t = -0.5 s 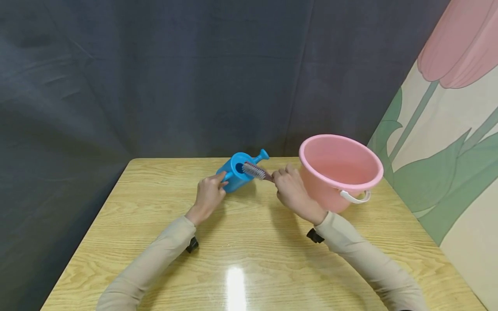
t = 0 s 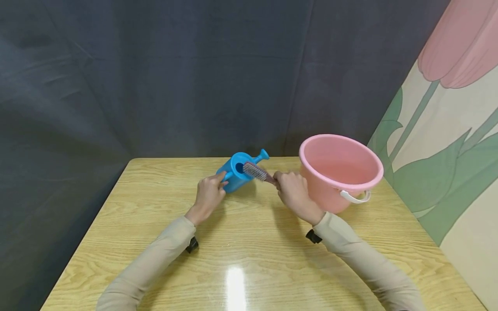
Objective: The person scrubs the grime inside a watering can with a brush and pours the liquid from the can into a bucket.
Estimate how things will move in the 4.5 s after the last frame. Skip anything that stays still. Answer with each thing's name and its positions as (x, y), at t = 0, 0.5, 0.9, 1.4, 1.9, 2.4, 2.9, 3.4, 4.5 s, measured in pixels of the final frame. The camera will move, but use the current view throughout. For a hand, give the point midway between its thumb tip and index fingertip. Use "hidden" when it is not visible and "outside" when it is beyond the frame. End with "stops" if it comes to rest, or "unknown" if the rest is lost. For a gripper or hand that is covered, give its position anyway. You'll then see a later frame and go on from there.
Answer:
purple scrub brush: (265, 176) (267, 176) (269, 178) (274, 180) (276, 187) (277, 191) (277, 196) stops
right hand: (283, 182) (280, 184) (280, 188) (283, 190) (284, 193) (285, 197) (284, 203) stops

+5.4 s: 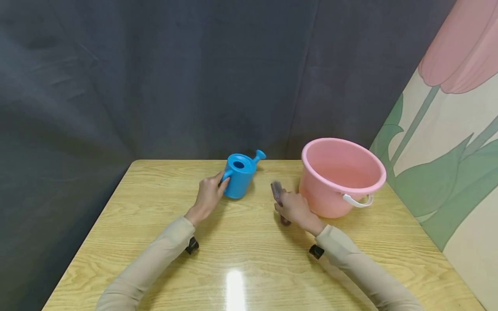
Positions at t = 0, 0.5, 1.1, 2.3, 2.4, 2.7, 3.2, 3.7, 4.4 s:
blue watering can: (239, 175) (240, 178) (241, 178) (243, 173) (244, 172) (245, 170) (250, 166) (254, 162) (265, 155)
left hand: (235, 178) (234, 178) (234, 177) (237, 170) (238, 168) (240, 166) (244, 163) (248, 159) (259, 153)
right hand: (285, 202) (282, 190) (292, 178) (336, 173) (338, 173) (346, 174) (356, 175) (359, 177) (355, 178)

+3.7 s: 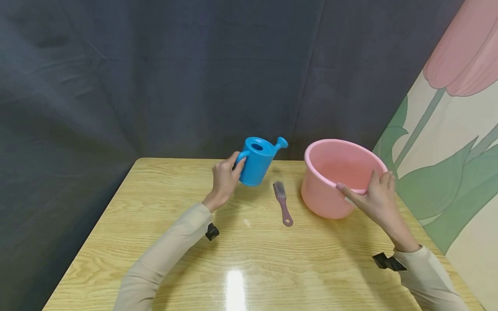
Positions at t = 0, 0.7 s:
blue watering can: (256, 162) (268, 154)
left hand: (250, 159) (262, 152)

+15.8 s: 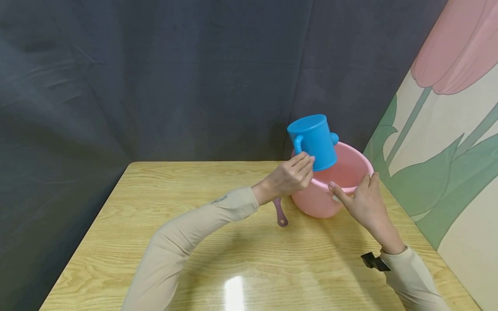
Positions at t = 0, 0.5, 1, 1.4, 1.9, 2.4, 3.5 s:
left hand: (318, 166) (317, 166) (317, 167) (318, 166) (317, 164) (317, 164) (311, 159)

